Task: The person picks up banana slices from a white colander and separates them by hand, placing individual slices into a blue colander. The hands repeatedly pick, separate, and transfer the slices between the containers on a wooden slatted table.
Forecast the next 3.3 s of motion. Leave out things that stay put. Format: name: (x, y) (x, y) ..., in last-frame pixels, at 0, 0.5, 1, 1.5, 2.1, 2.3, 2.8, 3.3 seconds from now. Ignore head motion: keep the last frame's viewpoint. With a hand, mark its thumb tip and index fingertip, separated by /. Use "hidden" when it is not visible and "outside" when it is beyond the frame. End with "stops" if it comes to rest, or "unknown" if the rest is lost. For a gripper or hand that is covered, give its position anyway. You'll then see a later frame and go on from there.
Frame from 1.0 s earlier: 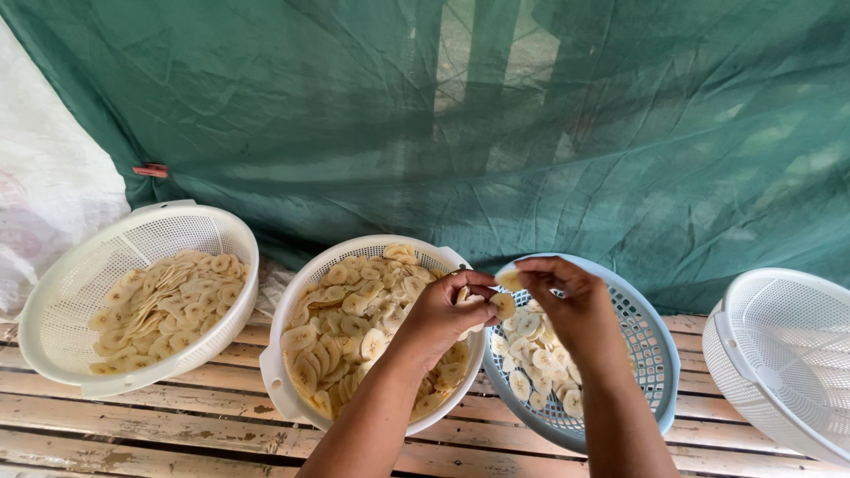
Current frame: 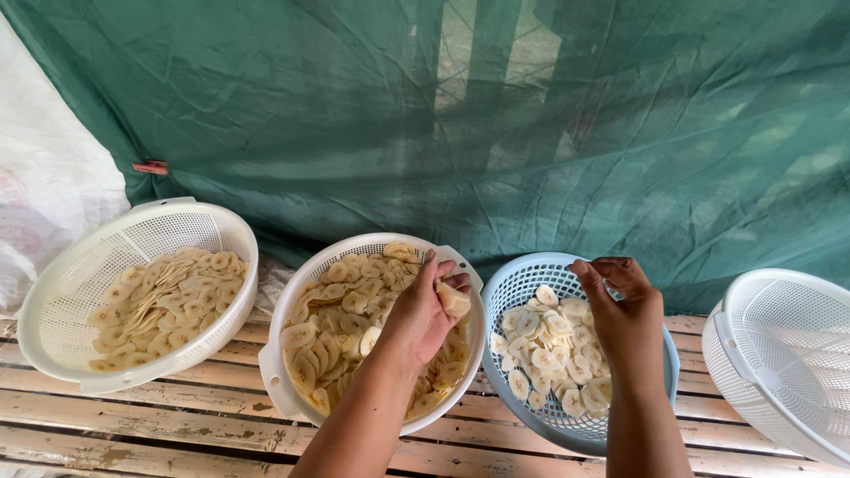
small stack of banana slices: (453, 300) (472, 296) (477, 314) (473, 317) (484, 310) (486, 308) (498, 316) (495, 293)
oval banana slice: hidden hidden (494, 279) (535, 274) hidden hidden hidden hidden
oval banana slice: hidden hidden hidden (491, 285) (540, 288) (547, 295) hidden hidden
left hand: (431, 255)/(458, 265) (468, 303)/(470, 258) (482, 285)/(484, 285) (481, 286)/(485, 286) (477, 303)/(493, 278) (477, 310)/(480, 259) (491, 317)/(478, 256) (490, 299)/(476, 255)
right hand: (573, 268)/(573, 265) (498, 299)/(493, 282) (509, 290)/(510, 274) (550, 273)/(541, 265) (549, 277)/(543, 270) (552, 279)/(555, 265) (532, 289)/(524, 273) (497, 285)/(495, 265)

